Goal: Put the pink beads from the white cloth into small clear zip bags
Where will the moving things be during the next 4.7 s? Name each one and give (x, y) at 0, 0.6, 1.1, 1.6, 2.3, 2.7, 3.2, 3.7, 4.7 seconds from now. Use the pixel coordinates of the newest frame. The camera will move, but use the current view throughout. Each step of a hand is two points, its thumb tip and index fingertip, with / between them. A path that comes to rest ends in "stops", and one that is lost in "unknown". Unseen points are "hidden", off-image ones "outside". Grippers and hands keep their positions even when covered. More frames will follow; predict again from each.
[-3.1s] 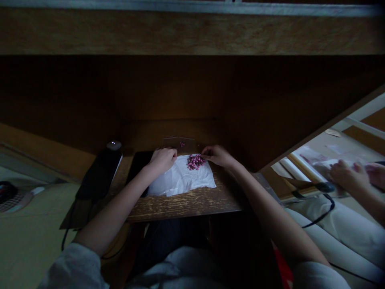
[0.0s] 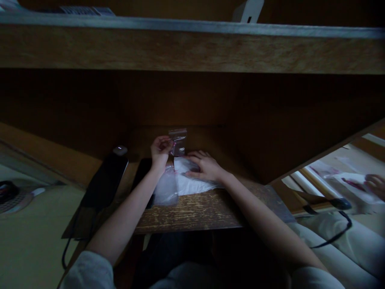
small clear zip bag: (177, 142) (181, 144) (186, 148) (184, 146) (182, 147) (181, 148) (183, 148) (183, 147) (184, 143)
left hand: (173, 142)/(168, 139) (177, 143)/(172, 139) (182, 147)/(178, 139) (182, 146)/(172, 136) (183, 147)/(173, 139) (180, 147)/(172, 138) (186, 149)/(178, 139) (183, 150)/(179, 143) (175, 141)/(168, 138)
right hand: (187, 175)/(183, 159) (191, 166)/(190, 155) (194, 146)/(194, 154) (190, 146)/(191, 151) (188, 148)/(191, 151) (188, 151)/(189, 156) (185, 154)/(187, 157) (188, 154)/(187, 157) (196, 143)/(191, 140)

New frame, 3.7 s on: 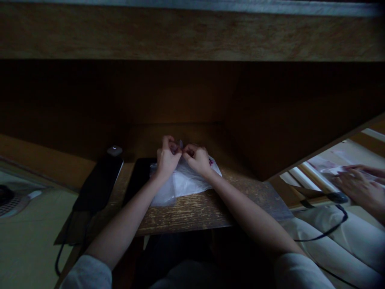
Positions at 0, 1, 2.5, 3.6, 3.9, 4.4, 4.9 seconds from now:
small clear zip bag: (178, 146) (180, 142) (185, 145) (187, 145) (189, 144) stops
left hand: (179, 149)/(175, 141) (171, 139)/(164, 136) (194, 161)/(191, 140) (181, 148)/(182, 148) (181, 148)/(182, 147) (177, 145)/(178, 145) (178, 145)/(178, 145)
right hand: (185, 153)/(184, 156) (193, 141)/(187, 138) (200, 137)/(197, 140) (198, 137)/(204, 144) (200, 136)/(204, 143) (211, 131)/(213, 141) (207, 133)/(208, 146)

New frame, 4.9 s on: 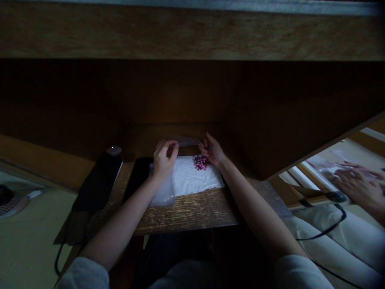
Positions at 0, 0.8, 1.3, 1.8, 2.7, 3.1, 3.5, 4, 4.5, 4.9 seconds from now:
small clear zip bag: (188, 141) (188, 141) (184, 148) (183, 155) (163, 177) (162, 179) (162, 181) (165, 177) (162, 179) (161, 180)
stack of clear zip bags: (163, 191) (163, 191) (163, 191) (163, 191) (163, 191) (163, 191) (163, 191) (168, 183) (165, 184) (165, 185)
left hand: (177, 145)/(178, 145) (176, 145)/(178, 145) (176, 145)/(175, 148) (180, 165)/(181, 168) (171, 203)/(171, 194) (169, 202)/(168, 190) (167, 205)/(165, 191) (166, 201)/(165, 189) (170, 204)/(170, 190) (170, 203)/(169, 192)
right hand: (206, 132)/(207, 145) (210, 130)/(201, 140) (200, 135)/(196, 147) (187, 149)/(183, 147) (165, 170)/(160, 167) (162, 171)/(159, 168) (160, 175)/(156, 168) (170, 187)/(161, 163) (164, 181)/(160, 165) (159, 182)/(156, 165)

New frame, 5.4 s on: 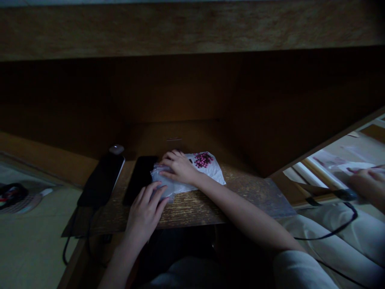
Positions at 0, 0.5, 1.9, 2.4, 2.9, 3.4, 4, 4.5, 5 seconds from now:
left hand: (166, 198)/(166, 189) (156, 196)/(162, 191) (165, 180)/(167, 179) (179, 151)/(178, 149) (176, 147)/(176, 149) (165, 137)/(167, 135) (168, 145)/(170, 143) (167, 141)/(169, 142) unknown
right hand: (160, 173)/(159, 166) (161, 169)/(163, 166) (166, 182)/(160, 170) (193, 139)/(191, 141) (188, 157)/(188, 156) (191, 156)/(186, 154) (188, 147)/(183, 146) (189, 141)/(185, 143) (188, 139)/(184, 148)

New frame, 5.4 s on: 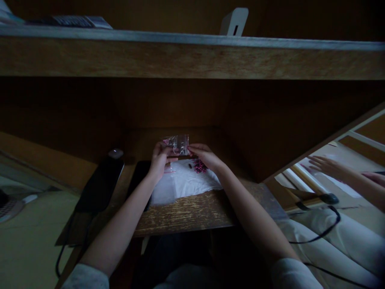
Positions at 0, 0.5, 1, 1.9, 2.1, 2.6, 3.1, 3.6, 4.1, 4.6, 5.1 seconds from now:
small clear zip bag: (177, 145) (175, 148) (176, 148) (176, 149) (179, 148) (181, 147) (185, 144) (189, 146) (188, 147) (187, 147) (180, 156)
left hand: (173, 147)/(169, 145) (182, 153)/(171, 145) (182, 153)/(175, 146) (178, 151)/(170, 143) (176, 145)/(171, 142) (175, 143)/(175, 143) (175, 144)/(172, 143) (186, 158)/(184, 144) (184, 157)/(185, 145) (181, 153)/(179, 142) (182, 153)/(179, 145)
right hand: (188, 147)/(186, 151) (182, 154)/(184, 157) (181, 156)/(184, 159) (187, 151)/(187, 151) (188, 149)/(186, 149) (185, 147)/(186, 147) (193, 140)/(186, 142) (196, 141)/(190, 143) (195, 140)/(192, 146) (193, 141)/(195, 148) (185, 151)/(187, 155)

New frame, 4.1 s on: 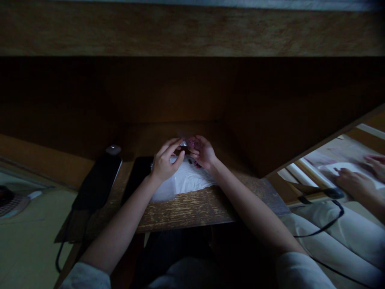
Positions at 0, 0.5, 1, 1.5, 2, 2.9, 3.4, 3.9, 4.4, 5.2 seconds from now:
small clear zip bag: (186, 142) (185, 141) (177, 152) (166, 174) (164, 183) (164, 183) (164, 183) (164, 183) (165, 172) (163, 174)
stack of clear zip bags: (164, 189) (164, 189) (164, 189) (164, 189) (164, 189) (164, 189) (164, 189) (164, 189) (165, 177) (163, 178)
left hand: (183, 152)/(184, 140) (179, 148)/(177, 137) (181, 149)/(178, 141) (160, 167)/(157, 159) (170, 153)/(168, 146) (182, 170)/(188, 159) (181, 164)/(185, 159) (184, 163)/(185, 158) (174, 186)/(176, 184) (171, 197)/(172, 191)
right hand: (195, 134)/(191, 141) (192, 136)/(195, 143) (184, 147)/(186, 151) (209, 129)/(209, 136) (209, 129)/(209, 138) (207, 131)/(207, 140) (210, 128)/(204, 137) (218, 126)/(199, 131) (220, 126)/(200, 127) (211, 131)/(208, 134)

